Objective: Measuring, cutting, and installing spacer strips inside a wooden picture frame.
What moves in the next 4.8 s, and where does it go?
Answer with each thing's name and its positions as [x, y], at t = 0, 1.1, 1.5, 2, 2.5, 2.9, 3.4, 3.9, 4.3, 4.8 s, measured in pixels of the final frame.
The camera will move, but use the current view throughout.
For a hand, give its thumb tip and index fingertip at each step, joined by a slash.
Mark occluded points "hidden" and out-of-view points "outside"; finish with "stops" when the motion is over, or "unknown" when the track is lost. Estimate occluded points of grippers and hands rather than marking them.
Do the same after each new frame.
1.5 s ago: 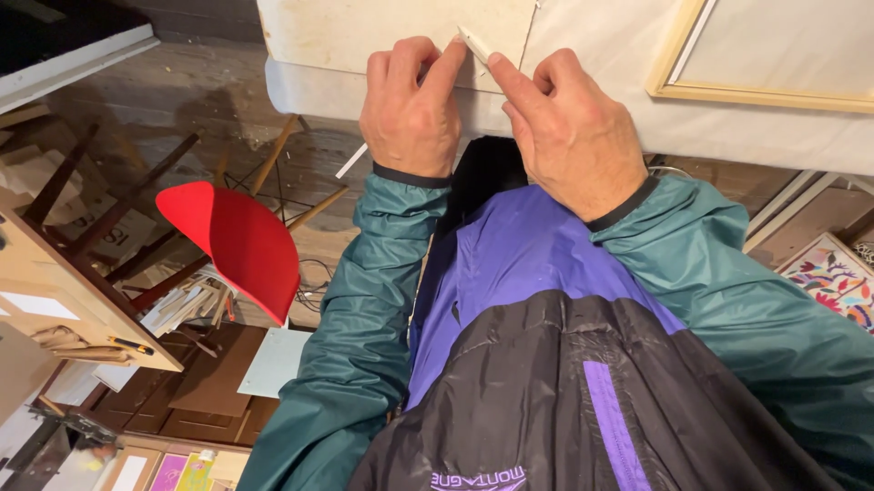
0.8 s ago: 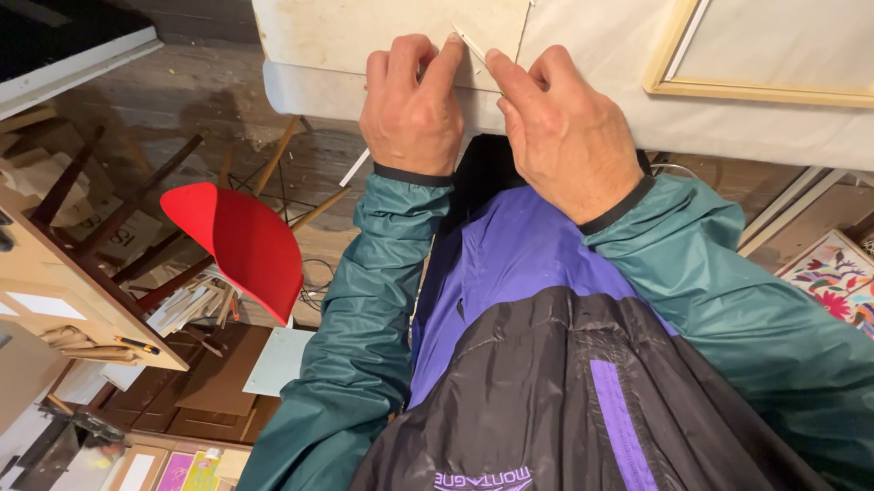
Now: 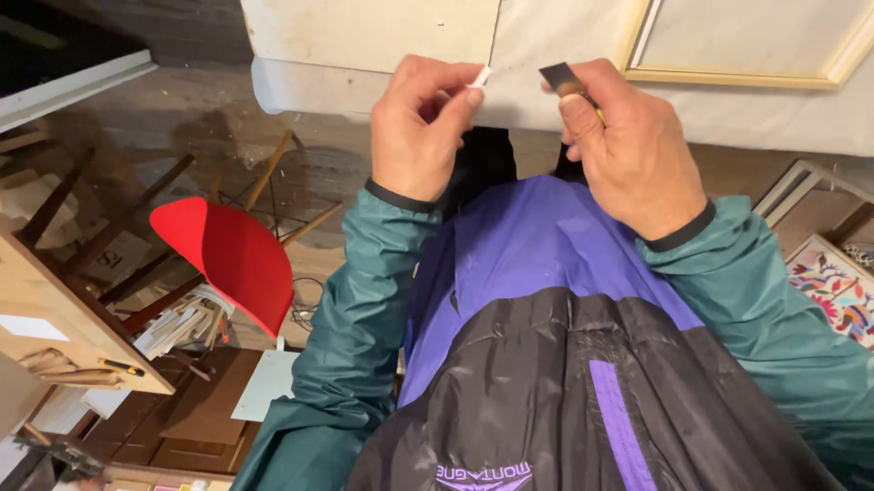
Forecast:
thin white spacer strip: [481, 78] [509, 103] [505, 112] [501, 113] [497, 112] [506, 112] [503, 110] [498, 114] [405, 119] [540, 113]
yellow and black utility knife: [574, 93] [531, 105] [522, 124] [523, 110] [518, 108] [523, 111] [610, 137] [576, 141] [694, 221] [659, 187]
left hand: [470, 88]/[472, 63] [507, 112]/[512, 97] [507, 118]/[513, 98] [505, 124]/[509, 98] [502, 124]/[505, 103] [499, 122]/[502, 110] [512, 145]/[507, 93] [492, 127]/[493, 115] [376, 63]/[381, 41] [543, 140]/[538, 105]
right hand: [563, 99]/[556, 85] [530, 108]/[557, 124] [524, 132]/[558, 144] [528, 113]/[558, 128] [519, 111]/[552, 125] [524, 121]/[562, 133] [541, 142]/[546, 129] [508, 134]/[517, 136] [643, 188]/[646, 185] [588, 147]/[575, 119]

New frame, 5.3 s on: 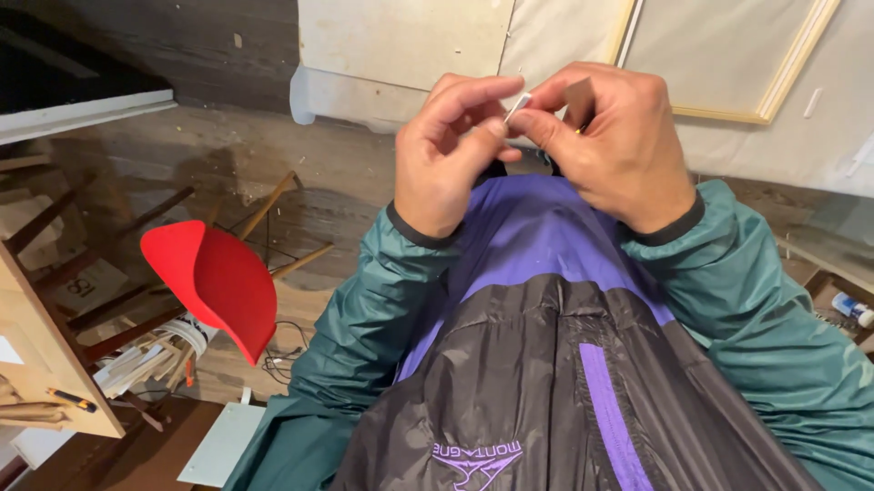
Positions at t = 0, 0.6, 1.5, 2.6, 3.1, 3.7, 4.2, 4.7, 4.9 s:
thin white spacer strip: [516, 109] [499, 143] [533, 154] [469, 90] [662, 102] [702, 121] [696, 95] [708, 107] [700, 108]
yellow and black utility knife: [579, 116] [580, 138] [583, 131] hidden hidden outside stops
left hand: [508, 120]/[515, 90] [483, 75]/[489, 62] [530, 94]/[532, 83] [391, 21]/[401, 8] [586, 49]/[582, 49] [586, 73]/[585, 67] [581, 99]/[573, 100] [557, 108]/[548, 116] [549, 105]/[540, 113]
right hand: [519, 114]/[536, 110] [542, 106]/[553, 111] [552, 109]/[562, 111] [689, 341]/[693, 346] [848, 179]/outside [753, 141]/[758, 124] [742, 106]/[742, 107] [758, 117]/[758, 116] [749, 119]/[749, 120]

